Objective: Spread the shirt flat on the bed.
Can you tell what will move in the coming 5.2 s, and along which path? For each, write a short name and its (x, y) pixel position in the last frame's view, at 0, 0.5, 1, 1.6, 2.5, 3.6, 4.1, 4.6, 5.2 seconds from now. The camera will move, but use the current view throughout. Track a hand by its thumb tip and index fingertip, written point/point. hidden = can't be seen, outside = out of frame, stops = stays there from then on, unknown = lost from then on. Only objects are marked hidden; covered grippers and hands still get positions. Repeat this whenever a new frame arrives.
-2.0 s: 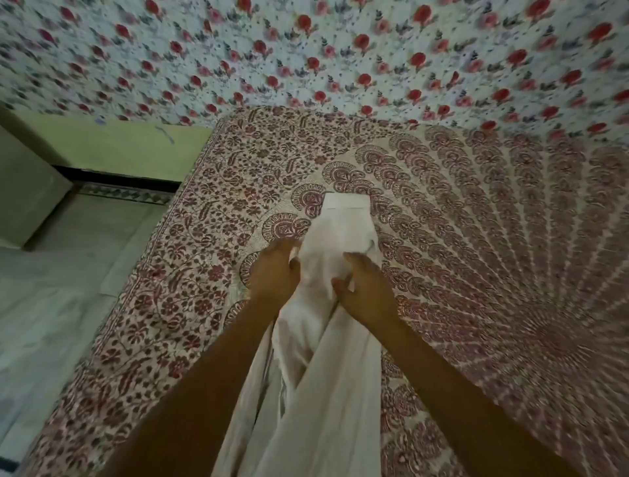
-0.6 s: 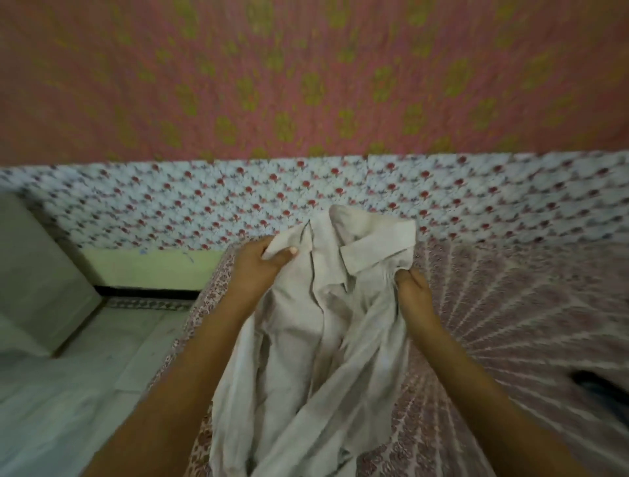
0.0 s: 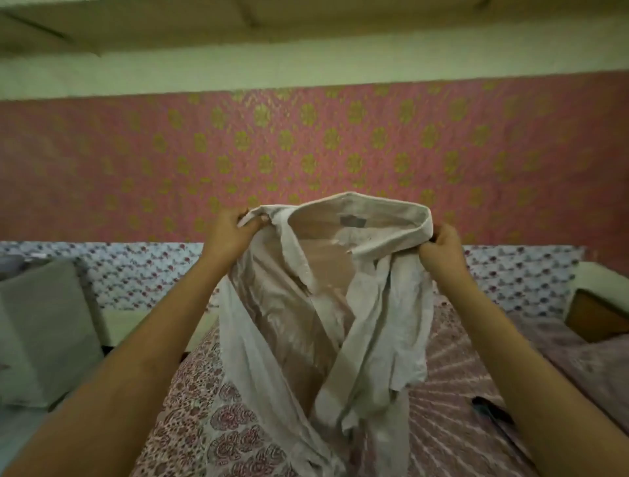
off-white button-up shirt: (332, 354) (343, 409) (333, 432) (352, 407) (343, 408) (342, 429) (339, 431) (343, 433) (339, 441)
left hand: (267, 213)/(256, 230) (283, 226)/(281, 238) (275, 265)/(287, 272) (308, 289)/(320, 273) (315, 341)/(322, 324) (316, 376)/(317, 377) (298, 361)/(298, 355) (303, 392)/(299, 398) (282, 396)/(272, 382)
right hand: (416, 240)/(405, 235) (398, 250)/(405, 225) (420, 271)/(418, 280) (412, 282)/(410, 286) (375, 336)/(372, 338) (343, 393)/(338, 387) (341, 384)/(346, 381) (307, 394)/(311, 397) (319, 410)/(323, 404)

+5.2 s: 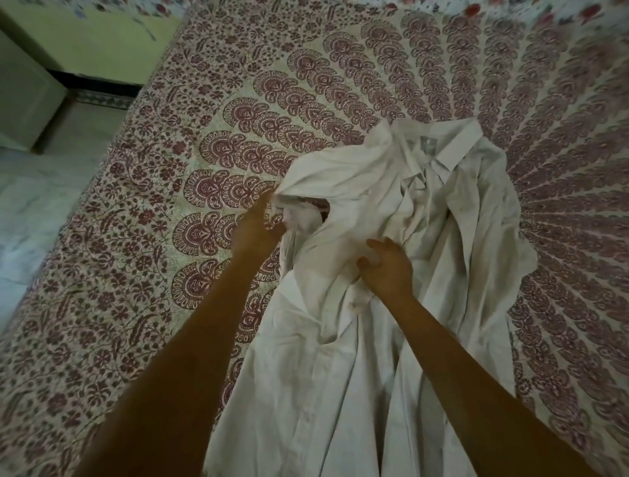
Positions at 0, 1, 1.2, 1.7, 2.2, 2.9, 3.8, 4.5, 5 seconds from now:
off-white button-up shirt: (388, 305) (387, 324) (387, 325) (372, 326) (373, 334) (402, 325) (420, 303) (439, 337) (415, 328)
left hand: (287, 225)/(269, 194) (104, 258)/(107, 249) (224, 323)/(220, 327) (219, 444)/(228, 418) (204, 450)/(200, 427) (449, 276)/(449, 279) (479, 249)/(482, 207) (473, 275)/(462, 254) (495, 409)/(451, 368)
right hand: (360, 257)/(367, 241) (364, 291)/(402, 256) (343, 339)/(367, 308) (319, 418)/(332, 374) (349, 442)/(362, 431) (517, 331)/(528, 323) (533, 327)/(537, 338) outside (504, 452)/(515, 447)

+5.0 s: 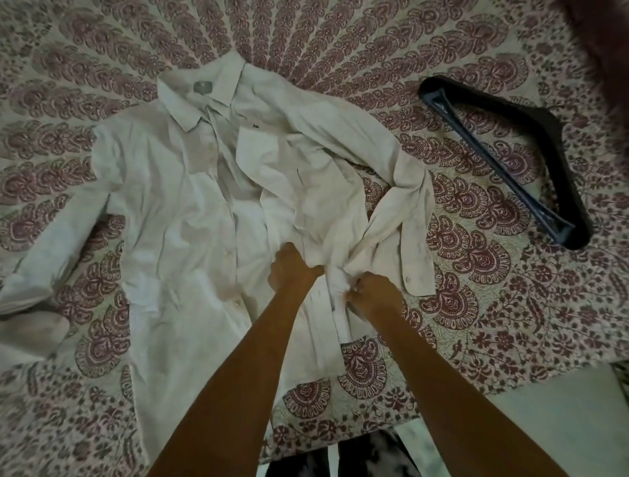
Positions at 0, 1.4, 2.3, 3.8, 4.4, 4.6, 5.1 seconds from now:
off-white button-up shirt: (241, 241) (230, 267) (238, 274) (231, 221) (226, 225) (233, 239) (237, 245)
left hand: (327, 264)/(293, 254) (232, 397)/(228, 388) (227, 334)/(219, 336) (90, 75)/(96, 65) (141, 146)/(135, 134) (157, 166)/(154, 149) (171, 158)/(170, 149)
right hand: (346, 288)/(360, 281) (366, 332)/(396, 308) (340, 330)/(340, 312) (243, 46)/(236, 42) (211, 131)/(240, 119) (237, 159)/(232, 137) (230, 165)/(227, 137)

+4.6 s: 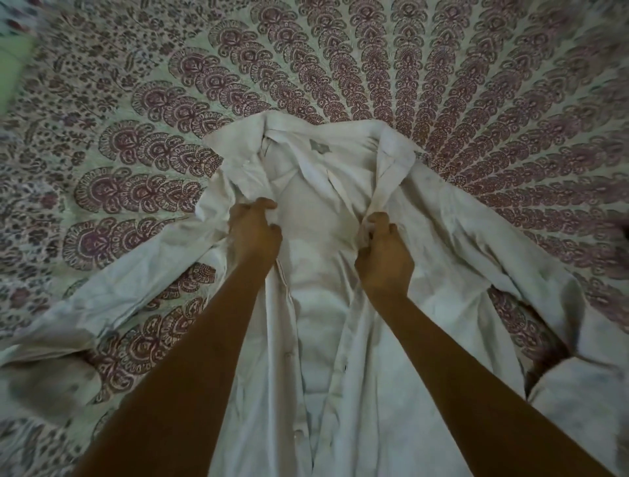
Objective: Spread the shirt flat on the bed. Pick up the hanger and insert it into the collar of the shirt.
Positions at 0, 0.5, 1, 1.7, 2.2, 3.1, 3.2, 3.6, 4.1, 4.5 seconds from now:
off-white button-up shirt: (329, 339) (330, 347) (334, 353) (341, 333) (341, 333) (341, 333) (341, 333) (341, 333) (341, 333) (335, 315)
black clothes hanger: outside outside outside outside outside outside (579, 249) (333, 152) (234, 72) (216, 72)
left hand: (271, 224)/(273, 202) (294, 223)/(294, 209) (305, 253)/(311, 244) (543, 324)/(544, 306) outside outside/(578, 198) (559, 211)/(508, 189) (294, 107)/(286, 96) (194, 39)/(186, 30) (176, 41)/(171, 36)
right hand: (372, 248)/(375, 220) (362, 254)/(371, 219) (356, 269)/(357, 252) outside outside outside outside (449, 213)/(453, 203) (359, 211)/(384, 212) (376, 195)/(388, 190)

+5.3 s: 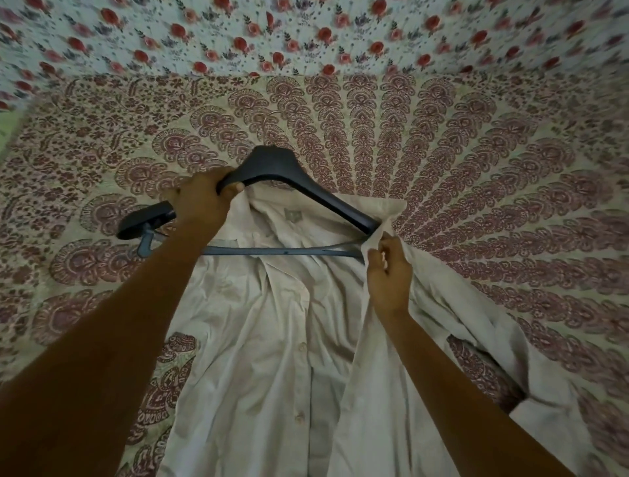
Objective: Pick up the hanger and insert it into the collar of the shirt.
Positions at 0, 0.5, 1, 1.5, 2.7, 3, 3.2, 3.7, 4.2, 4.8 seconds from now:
off-white button-up shirt: (329, 369) (332, 371) (337, 356) (335, 357) (316, 371) (314, 366) (314, 365) (316, 359) (317, 356) (322, 356)
black clothes hanger: (267, 192) (284, 204) (345, 206) (344, 214) (342, 223) (321, 224) (322, 224) (330, 225) stops
left hand: (237, 178)/(232, 169) (259, 190)/(255, 182) (326, 196)/(321, 189) (332, 206)/(327, 199) (233, 206)/(235, 209) (284, 232)/(276, 245) (290, 266)/(284, 274) (282, 229)/(270, 211) (271, 229)/(268, 224) (276, 230)/(273, 218)
right hand: (375, 250)/(378, 255) (392, 221)/(393, 223) (368, 241)/(371, 259) (369, 209)/(379, 180) (374, 221)/(379, 187) (335, 220)/(347, 185) (337, 220)/(347, 185) (361, 233)/(370, 199) (381, 231)/(371, 228) (390, 237)/(380, 228)

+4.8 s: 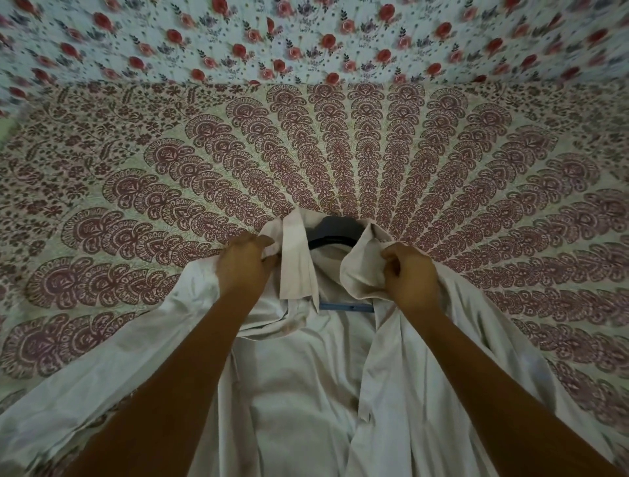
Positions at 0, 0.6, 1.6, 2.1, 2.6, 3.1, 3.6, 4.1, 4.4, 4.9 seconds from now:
off-white button-up shirt: (319, 393) (319, 420) (318, 405) (315, 436) (323, 453) outside (328, 469) (324, 459) (330, 453) (329, 464)
black clothes hanger: (334, 246) (325, 243) (326, 228) (321, 229) stops
left hand: (271, 252)/(268, 238) (248, 277)/(250, 254) (243, 240)/(233, 237) (245, 343)/(239, 336) (281, 322)/(280, 339) (286, 378)/(299, 377) (322, 339)/(311, 324) (328, 309)/(320, 329) (325, 285)/(304, 270) (301, 313)/(313, 314)
right hand: (397, 263)/(386, 253) (437, 290)/(447, 270) (366, 331)/(360, 318) (339, 388)/(350, 394) (358, 401)/(381, 384) outside/(349, 458) (336, 412)/(352, 389) (347, 424)/(357, 408) (345, 430)/(352, 421) (340, 455)/(351, 433)

